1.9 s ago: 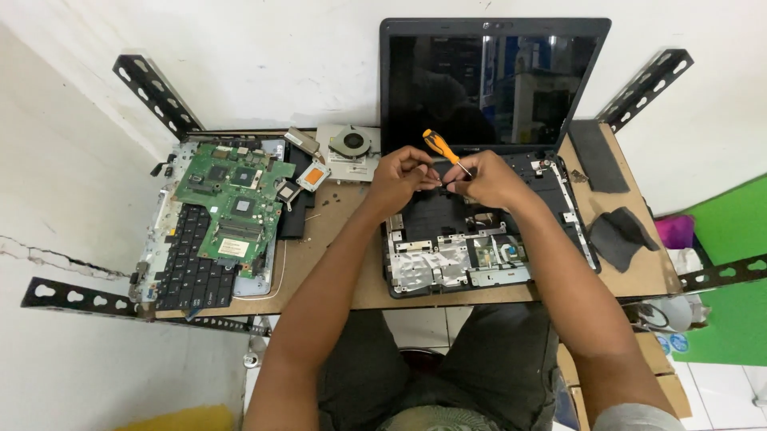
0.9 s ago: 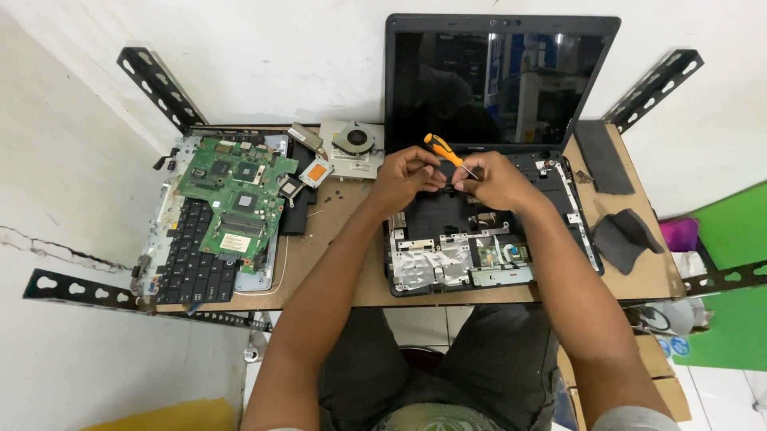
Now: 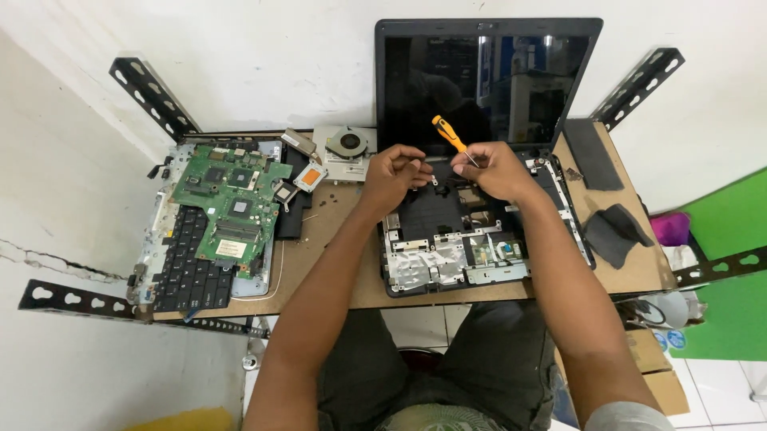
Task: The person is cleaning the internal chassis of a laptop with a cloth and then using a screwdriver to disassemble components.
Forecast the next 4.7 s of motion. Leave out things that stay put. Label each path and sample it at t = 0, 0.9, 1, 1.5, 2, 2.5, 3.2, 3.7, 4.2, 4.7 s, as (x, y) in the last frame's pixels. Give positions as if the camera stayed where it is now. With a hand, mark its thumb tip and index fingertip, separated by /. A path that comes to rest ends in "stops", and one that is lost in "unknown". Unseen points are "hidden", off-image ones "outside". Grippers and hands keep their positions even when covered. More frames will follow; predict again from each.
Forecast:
orange-handled screwdriver: (457, 141) (572, 91) (586, 91) (618, 92) (617, 103) (625, 109) stops
left hand: (417, 162)/(426, 156) (410, 165)/(415, 155) (411, 169)/(415, 158) (405, 167)/(414, 149) (393, 159)/(406, 144) (356, 145)/(365, 155) (393, 153)/(395, 161) (381, 161)/(384, 152) (370, 154)/(371, 145) (373, 151)/(383, 146)
right hand: (455, 169)/(452, 164) (569, 106)/(554, 111) (578, 104)/(567, 108) (599, 99)/(587, 103) (597, 107)/(586, 116) (605, 111)/(594, 117) (588, 121)/(587, 112) (596, 119)/(593, 113) (604, 118)/(596, 113) (607, 114)/(594, 118)

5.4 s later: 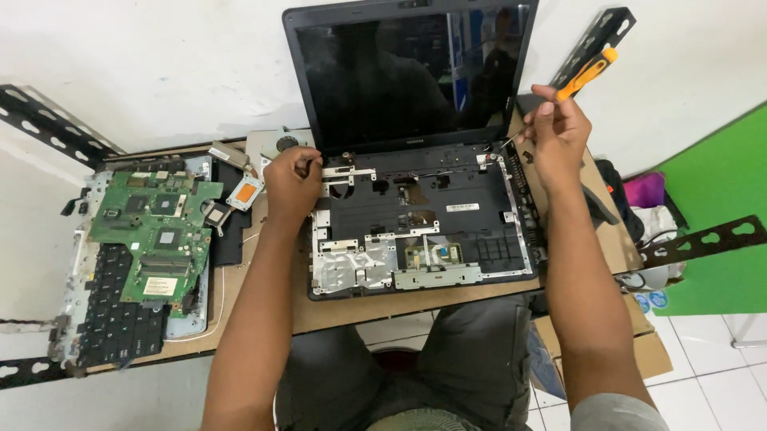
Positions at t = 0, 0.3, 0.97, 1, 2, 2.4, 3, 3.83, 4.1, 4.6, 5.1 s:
orange-handled screwdriver: (566, 92) (554, 94) (559, 94) (559, 94) (538, 101) (543, 98) (554, 90) (537, 90) (539, 85) (541, 81) (545, 86)
right hand: (548, 100)/(535, 88) (534, 105)/(526, 91) (539, 102)/(528, 92) (539, 103)/(528, 93) (514, 114)/(525, 119) (517, 111)/(523, 119) (527, 110)/(602, 50) (532, 76)/(558, 54) (537, 73)/(565, 47) (541, 65)/(566, 41) (549, 64)/(571, 42)

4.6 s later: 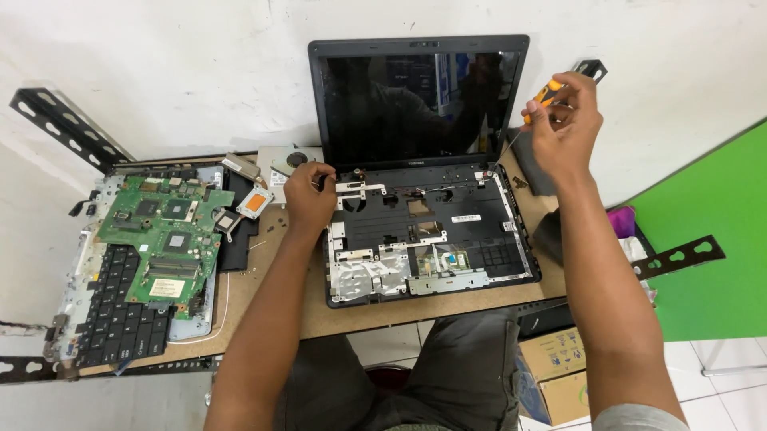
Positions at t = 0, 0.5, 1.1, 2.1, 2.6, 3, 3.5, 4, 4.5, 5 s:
right hand: (532, 99)/(554, 81) (539, 99)/(557, 82) (545, 101)/(542, 73) (534, 93)/(550, 103) (547, 98)/(531, 87) (530, 103)/(534, 104) (529, 105)/(537, 110) (527, 106)/(528, 105) (519, 114)/(526, 116) (521, 114)/(531, 115)

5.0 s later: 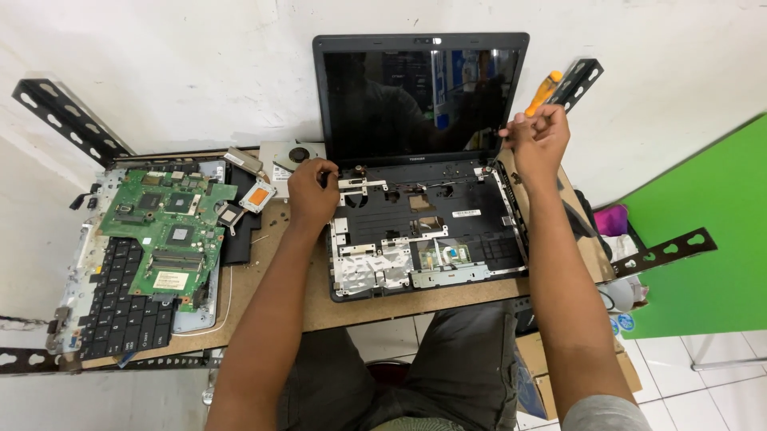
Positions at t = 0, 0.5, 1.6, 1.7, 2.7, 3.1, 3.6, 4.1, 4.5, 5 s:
orange-handled screwdriver: (533, 108) (542, 106) (530, 115) (530, 115) (529, 123) (529, 117) (523, 116) (528, 111) (516, 116) (518, 118)
right hand: (522, 110)/(532, 111) (533, 109)/(529, 102) (522, 119)/(515, 111) (521, 119)/(514, 111) (513, 130)/(511, 120) (516, 123)/(567, 76) (512, 119)/(545, 77) (525, 103)/(543, 81) (530, 99)/(525, 79) (529, 94)/(535, 70)

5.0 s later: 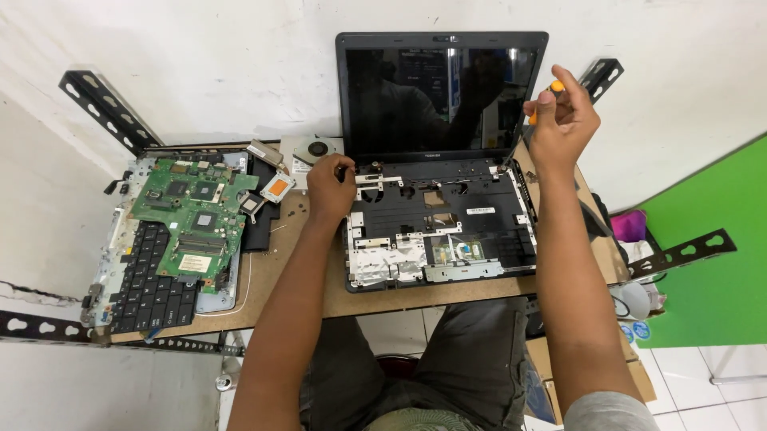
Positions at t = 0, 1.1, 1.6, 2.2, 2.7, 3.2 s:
right hand: (547, 90)/(554, 67) (584, 79)/(540, 111) (573, 76)/(551, 106) (588, 75)/(545, 104) (576, 72)/(560, 98) (588, 77)/(533, 98)

